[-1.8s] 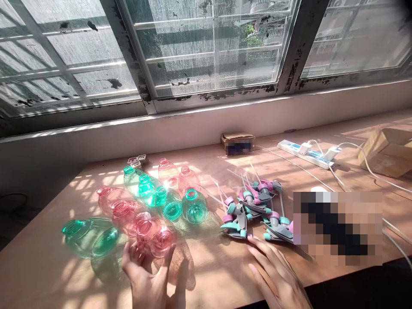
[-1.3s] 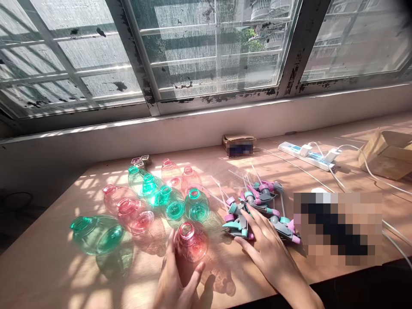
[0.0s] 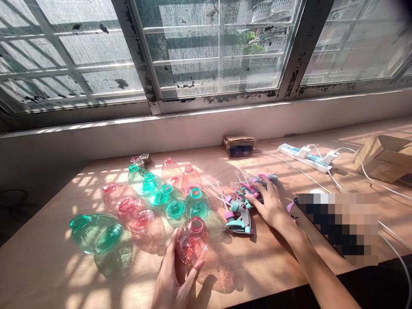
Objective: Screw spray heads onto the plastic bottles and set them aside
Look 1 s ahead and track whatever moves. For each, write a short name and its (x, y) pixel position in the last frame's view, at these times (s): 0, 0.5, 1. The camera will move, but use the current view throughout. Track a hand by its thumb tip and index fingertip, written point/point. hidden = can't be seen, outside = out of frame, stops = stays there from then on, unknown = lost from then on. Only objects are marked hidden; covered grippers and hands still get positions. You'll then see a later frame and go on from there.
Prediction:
translucent pink plastic bottle: (192, 241) (185, 244) (178, 252)
pink and gray spray head: (261, 186) (271, 192) (280, 235)
left hand: (192, 255)/(177, 230) (188, 257)/(167, 233) (150, 253)/(159, 237)
right hand: (250, 193)/(249, 187) (263, 190)/(261, 189) (271, 230)/(277, 222)

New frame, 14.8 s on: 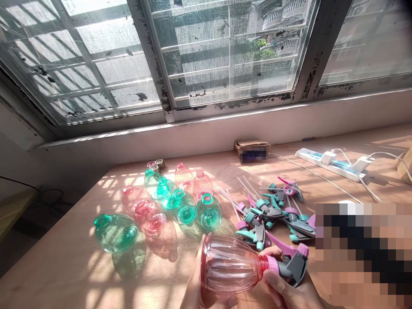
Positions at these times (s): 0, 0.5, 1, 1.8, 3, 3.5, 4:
left hand: (231, 294)/(207, 235) (229, 288)/(203, 235) (230, 289)/(204, 235) (227, 287)/(206, 238) (228, 293)/(204, 236) (232, 298)/(205, 236) (229, 296)/(199, 236)

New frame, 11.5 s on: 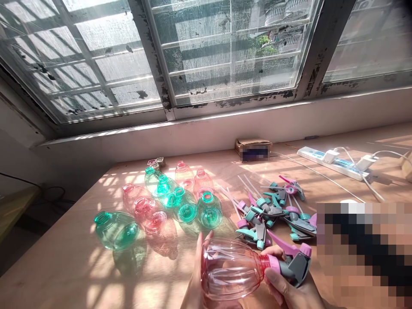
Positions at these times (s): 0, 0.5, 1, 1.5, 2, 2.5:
left hand: (218, 266)/(211, 228) (216, 256)/(212, 226) unknown

